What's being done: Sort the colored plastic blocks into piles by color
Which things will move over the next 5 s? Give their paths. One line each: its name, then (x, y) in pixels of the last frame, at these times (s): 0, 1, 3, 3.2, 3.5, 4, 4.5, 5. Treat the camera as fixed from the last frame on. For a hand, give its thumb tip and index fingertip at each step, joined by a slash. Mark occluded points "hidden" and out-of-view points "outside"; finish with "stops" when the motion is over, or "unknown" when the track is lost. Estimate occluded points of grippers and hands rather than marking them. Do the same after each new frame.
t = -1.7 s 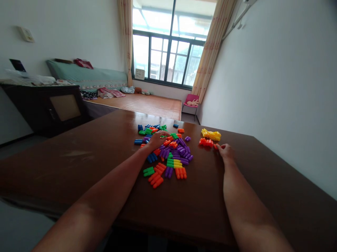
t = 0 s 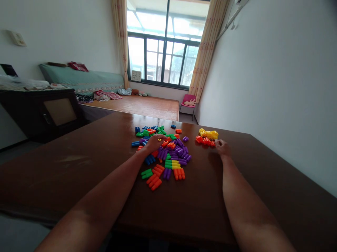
left hand: (163, 140)/(168, 139) (163, 139)/(167, 139) (166, 144)/(168, 144) (167, 145)/(168, 145) (166, 145)/(168, 145) (166, 145)/(168, 145) (155, 134)/(160, 133) (169, 141)/(168, 143)
right hand: (215, 141)/(214, 142) (201, 142)/(197, 139) (205, 136)/(206, 135) (199, 135)/(204, 135) (198, 136)/(203, 135) (200, 137)/(205, 137) (190, 142)/(191, 143) (189, 147)/(187, 147)

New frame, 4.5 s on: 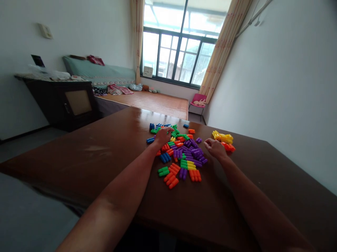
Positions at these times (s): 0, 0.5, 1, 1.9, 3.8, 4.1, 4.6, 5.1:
orange plastic block: hidden hidden (183, 144) (202, 140) (239, 152) stops
orange plastic block: hidden hidden hidden hidden (168, 130) (173, 129) (174, 141) (195, 142)
left hand: (171, 132)/(175, 132) (184, 140)/(182, 142) (182, 143)/(181, 142) (194, 147)/(194, 137) (168, 133)/(169, 131) (174, 129)/(173, 128) (172, 139)/(174, 138) (196, 144)/(191, 141)
right hand: (205, 143)/(206, 144) (203, 148)/(201, 148) (202, 148)/(200, 147) (203, 139)/(203, 135) (244, 155)/(243, 149) (240, 146)/(238, 140) (211, 146)/(206, 142) (194, 148)/(194, 138)

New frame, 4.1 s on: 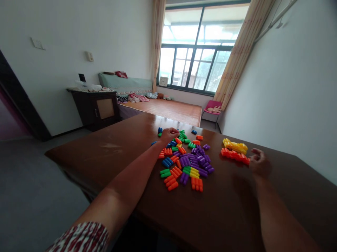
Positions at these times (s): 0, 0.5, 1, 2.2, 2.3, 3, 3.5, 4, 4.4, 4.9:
orange plastic block: (177, 133) (179, 145) (197, 146) (251, 160) stops
orange plastic block: (200, 138) (200, 138) (200, 138) (200, 138) (200, 138) (201, 136) (198, 138) (205, 148) (227, 159) (226, 159)
left hand: (179, 133)/(179, 133) (178, 143)/(180, 142) (199, 149)/(195, 146) (183, 133)/(183, 133) (179, 130)/(178, 128) (204, 139)/(204, 137) (198, 145)/(201, 139) (197, 156)/(200, 145) (186, 148)/(190, 145) (185, 143)/(187, 141)
right hand: (254, 156)/(252, 149) (218, 153)/(213, 149) (198, 153)/(199, 143) (254, 158)/(260, 159) (258, 158)/(264, 158) (262, 162)/(263, 157) (253, 153)/(252, 147) (206, 150)/(208, 144) (227, 158)/(232, 161) (231, 152)/(232, 152)

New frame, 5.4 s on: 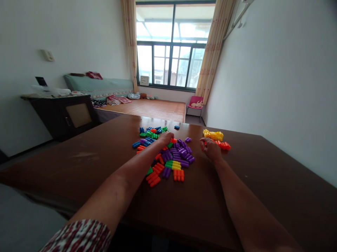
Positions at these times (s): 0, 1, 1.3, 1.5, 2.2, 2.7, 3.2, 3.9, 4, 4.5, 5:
orange plastic block: (173, 141) (190, 140) (207, 144) (208, 144) (206, 146) hidden hidden hidden hidden hidden hidden
orange plastic block: hidden hidden hidden hidden (152, 144) (164, 143) (176, 142) (214, 148) stops
left hand: (172, 140)/(173, 139) (179, 143)/(183, 134) (158, 137)/(161, 134) (156, 138)/(159, 138) (152, 146)/(154, 146) (163, 146)/(165, 145) (170, 148)/(171, 146) (165, 144)/(167, 143) (161, 140)/(163, 138) (153, 132)/(154, 129) (154, 135)/(154, 133)
right hand: (202, 143)/(200, 141) (192, 142)/(191, 137) (210, 142)/(211, 141) (209, 142)/(212, 143) (209, 139)/(211, 142) (197, 140)/(198, 140) (180, 144)/(180, 139) (214, 146)/(217, 150) (216, 146)/(218, 150) (217, 142)/(217, 143) (216, 141)/(215, 141)

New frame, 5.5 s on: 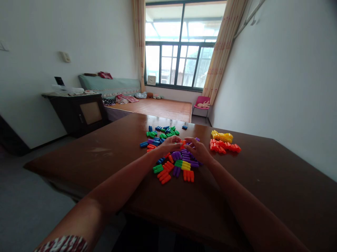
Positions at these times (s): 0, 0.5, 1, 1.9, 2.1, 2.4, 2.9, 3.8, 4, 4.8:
orange plastic block: (183, 144) (232, 144) (229, 146) hidden hidden hidden hidden hidden hidden hidden
orange plastic block: (151, 153) (151, 153) (151, 153) (151, 153) (151, 153) (152, 151) (175, 143) (234, 150) (236, 150) hidden
left hand: (184, 144)/(181, 142) (173, 137)/(173, 137) (173, 136)/(173, 136) (163, 140)/(165, 138) (152, 146)/(152, 145) (150, 157)/(158, 149) (173, 144)/(174, 141) (174, 145)/(177, 144) (173, 145)/(176, 144) (176, 156)/(184, 155)
right hand: (186, 146)/(185, 141) (226, 142)/(227, 140) (224, 144)/(225, 144) (210, 139)/(209, 137) (201, 145)/(201, 144) (201, 146)/(201, 146) (189, 147)/(188, 144) (232, 150)/(236, 153) (234, 150)/(237, 153) (218, 141)/(218, 142)

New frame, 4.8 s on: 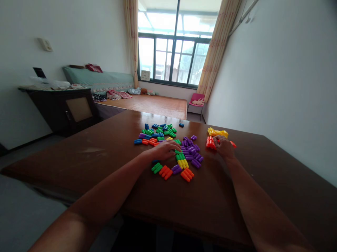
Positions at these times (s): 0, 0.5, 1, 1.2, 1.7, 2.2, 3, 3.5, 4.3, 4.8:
yellow plastic block: (183, 164) (174, 152) (177, 142) (180, 142) (182, 139) (182, 139) (181, 147) (186, 140) (223, 128) (218, 128)
green plastic block: (180, 157) (169, 152) (172, 148) (179, 150) (179, 146) (179, 146) (177, 155) stops
left hand: (174, 155)/(183, 153) (174, 157)/(177, 150) (175, 141)/(175, 138) (178, 143)/(178, 140) (180, 150)/(179, 144) (179, 148)/(177, 144) (182, 148)/(180, 146) (180, 144)/(178, 143) (178, 146)/(178, 145) (178, 146)/(179, 146)
right hand: (215, 138)/(215, 139) (212, 140)/(211, 140) (198, 140)/(198, 141) (185, 146)/(183, 145) (183, 143)/(183, 144) (185, 141)/(183, 141) (182, 145)/(181, 143) (186, 145)/(186, 138) (221, 129)/(222, 128) (217, 129)/(217, 128)

